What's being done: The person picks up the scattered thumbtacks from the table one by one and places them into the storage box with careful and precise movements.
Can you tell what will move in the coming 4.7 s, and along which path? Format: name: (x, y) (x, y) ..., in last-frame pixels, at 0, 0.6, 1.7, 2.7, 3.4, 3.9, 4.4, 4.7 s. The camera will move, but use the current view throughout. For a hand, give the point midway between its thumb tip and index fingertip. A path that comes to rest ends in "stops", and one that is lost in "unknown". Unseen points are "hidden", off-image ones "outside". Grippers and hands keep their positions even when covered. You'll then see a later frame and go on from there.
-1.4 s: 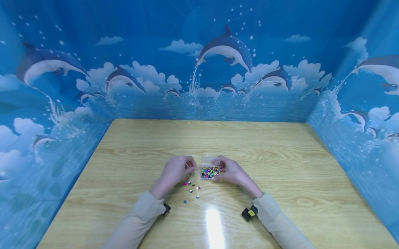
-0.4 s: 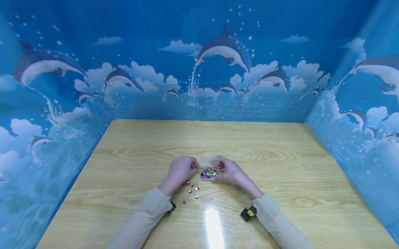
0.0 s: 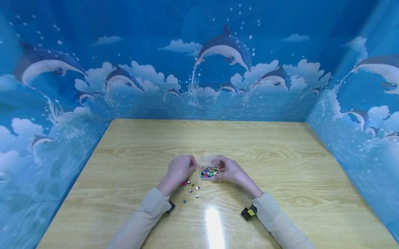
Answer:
gold thumbtack: hidden hidden (189, 173) hidden (190, 169) (205, 167) hidden hidden
left hand: (196, 168) (207, 168) (185, 173) (195, 168) (191, 170) (205, 168) (199, 168) (189, 176)

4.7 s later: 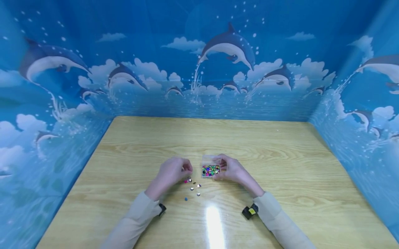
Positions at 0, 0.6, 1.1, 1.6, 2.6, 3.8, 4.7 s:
pink thumbtack: (186, 182) (186, 181) (189, 175) (207, 165) hidden hidden hidden
silver thumbtack: (189, 178) (189, 178) (189, 178) (189, 178) (190, 177) (205, 165) hidden
left hand: (191, 174) (186, 182) (188, 175) (207, 167) (190, 179) (205, 166) (194, 181)

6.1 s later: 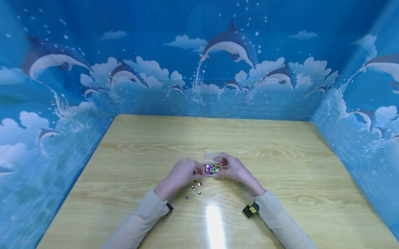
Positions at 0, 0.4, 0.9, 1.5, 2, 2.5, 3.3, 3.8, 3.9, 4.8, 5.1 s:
silver thumbtack: (200, 184) (201, 184) (203, 177) (208, 164) hidden hidden hidden hidden hidden hidden hidden
bronze thumbtack: (195, 181) (195, 181) (195, 181) (195, 181) (195, 182) (195, 182) (198, 175) (212, 165) (212, 166) hidden hidden
left hand: (203, 178) (202, 186) (204, 180) (208, 165) (198, 180) (194, 179) (198, 176) (212, 166) (212, 167) (201, 195) (202, 190)

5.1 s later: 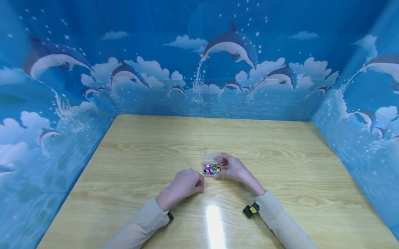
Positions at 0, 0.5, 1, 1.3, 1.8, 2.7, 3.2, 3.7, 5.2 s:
silver thumbtack: (203, 190) (211, 168) (210, 167) hidden hidden hidden hidden hidden hidden
silver thumbtack: (193, 187) (193, 187) (193, 187) (193, 187) (194, 186) (208, 165) hidden hidden hidden
blue thumbtack: (187, 197) (187, 197) (187, 197) (187, 197) (187, 197) (187, 197) (187, 197) (187, 198) (212, 164)
left hand: (202, 190) (211, 171) (210, 168) (203, 176) (194, 187) (209, 166) (193, 184) (186, 199) (212, 165)

